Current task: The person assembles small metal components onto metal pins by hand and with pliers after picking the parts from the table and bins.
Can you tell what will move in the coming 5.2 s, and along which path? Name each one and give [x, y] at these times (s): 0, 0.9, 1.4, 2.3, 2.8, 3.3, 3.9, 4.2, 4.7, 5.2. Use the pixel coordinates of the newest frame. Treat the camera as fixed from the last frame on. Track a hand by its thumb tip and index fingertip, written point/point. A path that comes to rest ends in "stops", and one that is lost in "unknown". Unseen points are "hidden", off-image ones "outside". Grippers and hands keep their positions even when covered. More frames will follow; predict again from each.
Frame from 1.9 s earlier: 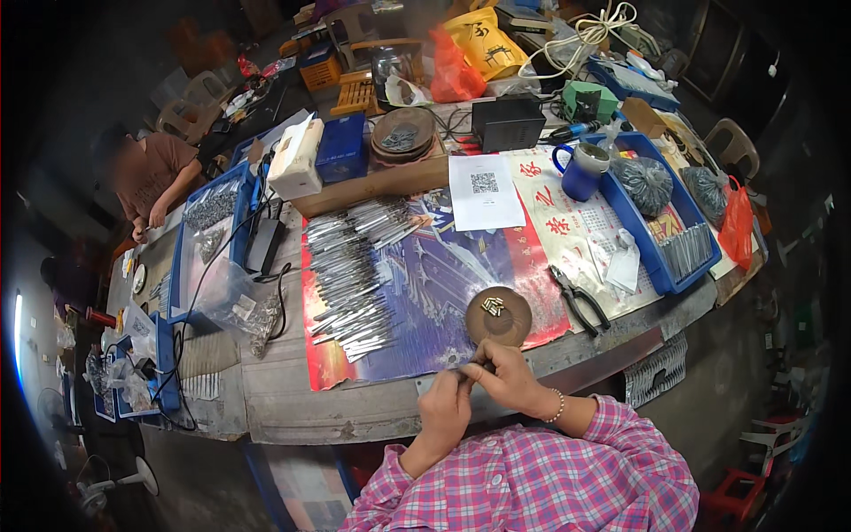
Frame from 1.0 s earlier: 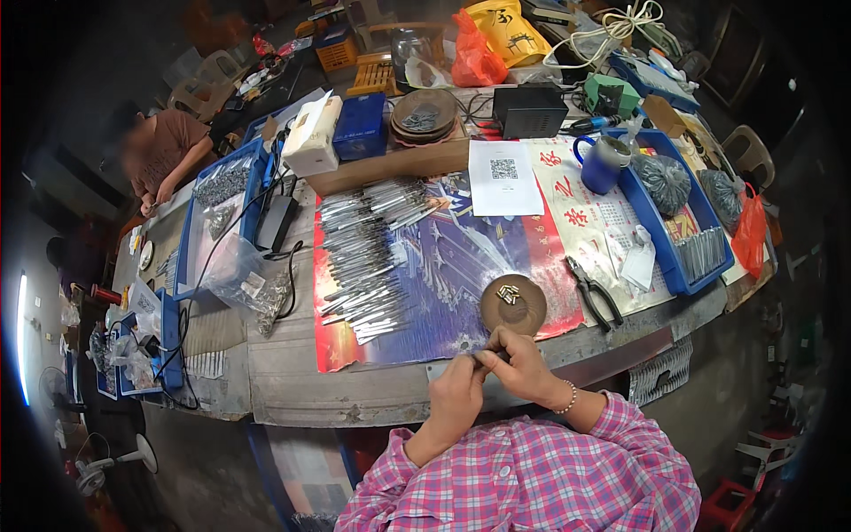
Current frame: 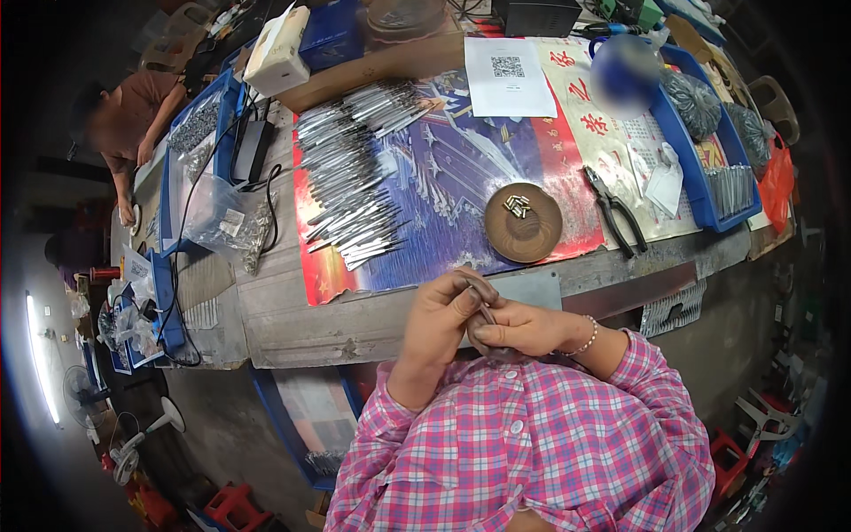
slender silver metal pin: [483, 307] [477, 292] [474, 291] [490, 320] [488, 331] [485, 307] [489, 313] [492, 315] [481, 313] [477, 312]
left hand: [479, 293]/[484, 297] [470, 278]/[469, 276] [472, 273]/[475, 274] [484, 301]/[501, 306] [484, 312]/[503, 325] [484, 304]/[494, 315] [485, 312]/[499, 325] [490, 322]/[502, 335] unknown
right hand: [480, 331]/[486, 350] [467, 302]/[475, 309] [461, 307]/[467, 319] [487, 287]/[484, 285] [499, 292]/[496, 293] [499, 266]/[492, 274] [500, 282]/[497, 281] [529, 227]/[520, 231] [493, 282]/[490, 282] [507, 240]/[501, 243]

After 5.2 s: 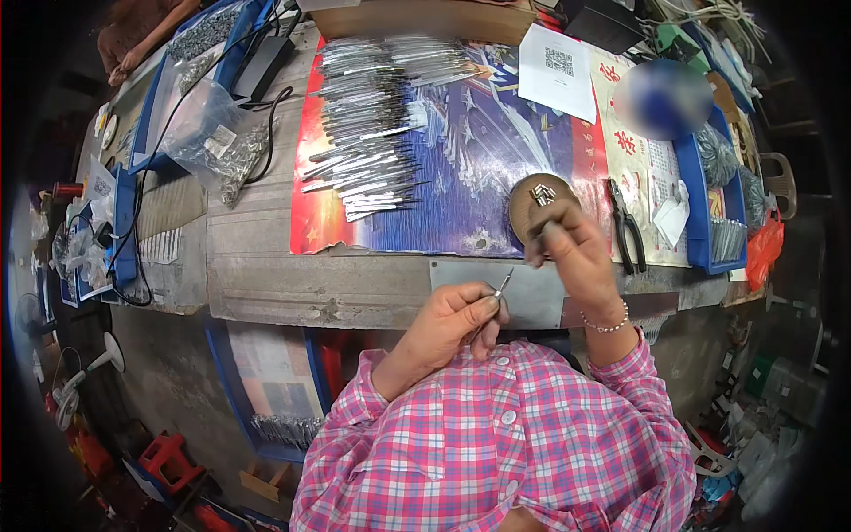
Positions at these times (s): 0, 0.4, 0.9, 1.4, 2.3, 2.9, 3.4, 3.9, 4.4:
slender silver metal pin: [497, 295] [492, 299] [486, 305] [477, 313] hidden hidden hidden hidden hidden
left hand: [492, 299]/[503, 318] [486, 301]/[497, 320] [483, 313]/[493, 331] [474, 319]/[485, 338] [262, 419]/[259, 417] [253, 395]/[248, 391] [454, 165]/[453, 149] [455, 93]/[461, 86] [462, 101]/[462, 96]
right hand: [545, 228]/[536, 229] [509, 272]/[505, 268] [554, 218]/[547, 221] [530, 229]/[525, 225] [408, 358]/[405, 341] [434, 352]/[427, 339] [541, 297]/[541, 286] [562, 291]/[566, 283] [559, 291]/[563, 284]

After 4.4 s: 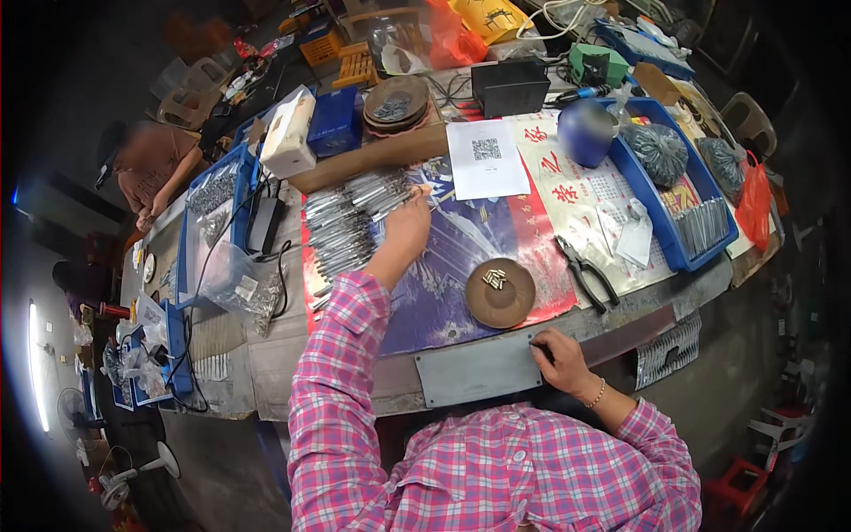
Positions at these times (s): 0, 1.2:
slender silver metal pin: [418, 194] [441, 383]
left hand: [419, 219]/[418, 214] [456, 386]/[459, 378]
right hand: [536, 350]/[538, 344] [592, 395]/[595, 384]

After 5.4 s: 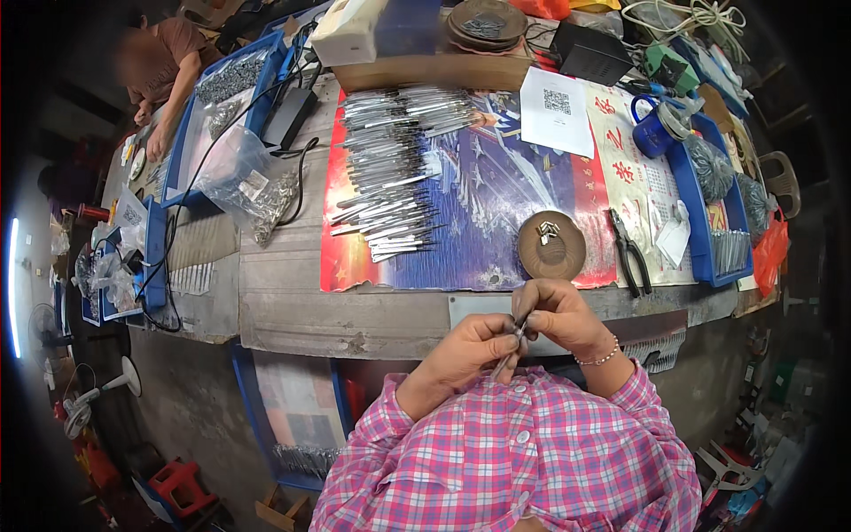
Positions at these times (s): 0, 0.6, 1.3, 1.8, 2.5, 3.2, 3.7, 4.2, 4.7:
slender silver metal pin: [513, 344] [507, 310] [501, 307] [501, 312] [503, 300] [496, 317] [489, 309] [516, 344] [510, 321]
left hand: [515, 331]/[521, 340] [516, 324]/[514, 322] [502, 315]/[502, 315] [502, 305]/[499, 295] [500, 291]/[501, 296] [494, 300]/[497, 306] [493, 315]/[500, 315] [508, 337]/[522, 355] [505, 322]/[514, 342]
right hand: [524, 313]/[526, 314] [512, 302]/[521, 305] [514, 312]/[506, 300] [490, 331]/[479, 327] [491, 326]/[487, 330] [486, 336]/[485, 348] [509, 324]/[508, 308] [526, 330]/[525, 325] [532, 288]/[522, 291]

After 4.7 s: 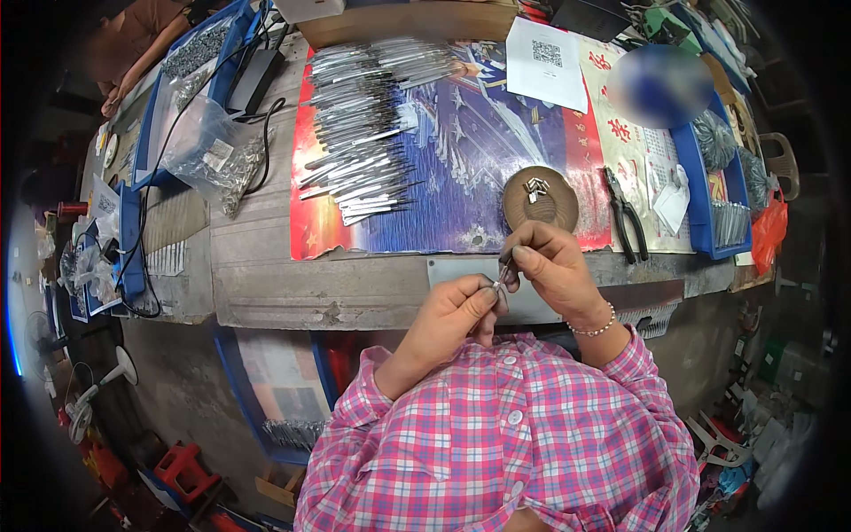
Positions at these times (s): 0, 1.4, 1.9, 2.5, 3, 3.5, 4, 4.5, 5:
black-handled pliers: [621, 207] [621, 207] [621, 207] [620, 206] [584, 263] [546, 290] [548, 290] [541, 282] [549, 296]
slender silver metal pin: [495, 287] [499, 300] [506, 302] [507, 280] [512, 275] [510, 275] [512, 272] [504, 259] [508, 282]
left hand: [490, 289]/[499, 310] [490, 296]/[503, 320] [499, 302]/[508, 324] [504, 282]/[516, 291] [509, 275]/[522, 286] [505, 280]/[519, 288] [509, 278]/[523, 286] [511, 277]/[515, 294] [513, 291]/[513, 307]
right hand: [519, 251]/[508, 254] [520, 262]/[513, 263] [523, 275]/[523, 273] [613, 223]/[635, 208] [589, 301]/[574, 296] [551, 334]/[532, 307] [548, 327]/[534, 301] [539, 317]/[549, 300] [544, 328]/[551, 310]

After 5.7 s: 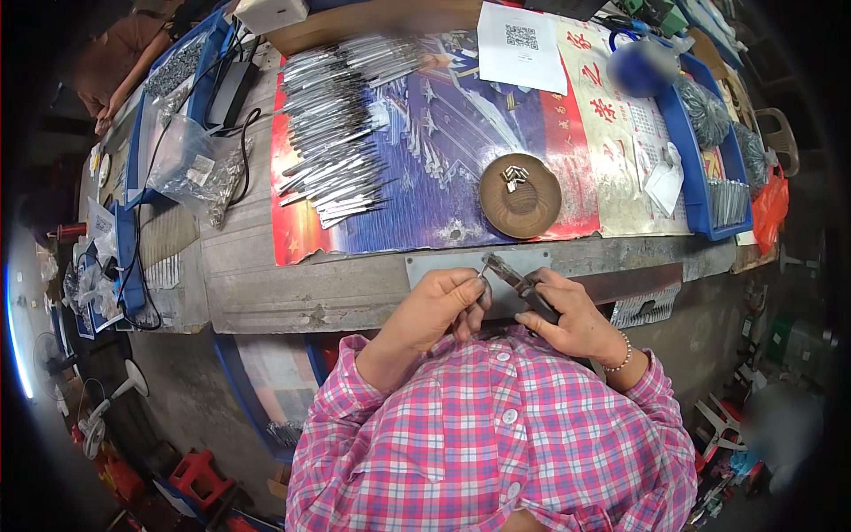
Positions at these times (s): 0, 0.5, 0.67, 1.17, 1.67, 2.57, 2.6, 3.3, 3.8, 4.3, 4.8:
black-handled pliers: [525, 289] [533, 285] [526, 286] [535, 272] [526, 277] [528, 287] [528, 287] [533, 289] stops
slender silver metal pin: [479, 277] [472, 289] [478, 273] [488, 254] [481, 256] [480, 275] [480, 274] [493, 274] [496, 279] [493, 277] [477, 297]
left hand: [481, 282]/[483, 302] [478, 271]/[492, 292] [479, 280]/[487, 298] [486, 264]/[486, 270] [484, 269]/[476, 272] [484, 281]/[482, 298] [486, 282]/[481, 296] [490, 278]/[501, 300] [494, 282]/[508, 296] [491, 278]/[502, 295] [487, 278]/[492, 297]
right hand: [522, 323]/[524, 298] [530, 316]/[536, 298] [526, 316]/[533, 300] [531, 305]/[543, 292] [524, 307]/[537, 297] [526, 317]/[541, 311] [525, 316]/[540, 311] [529, 336]/[534, 319] [534, 337]/[533, 326] [529, 331]/[533, 317] [528, 324]/[538, 312]

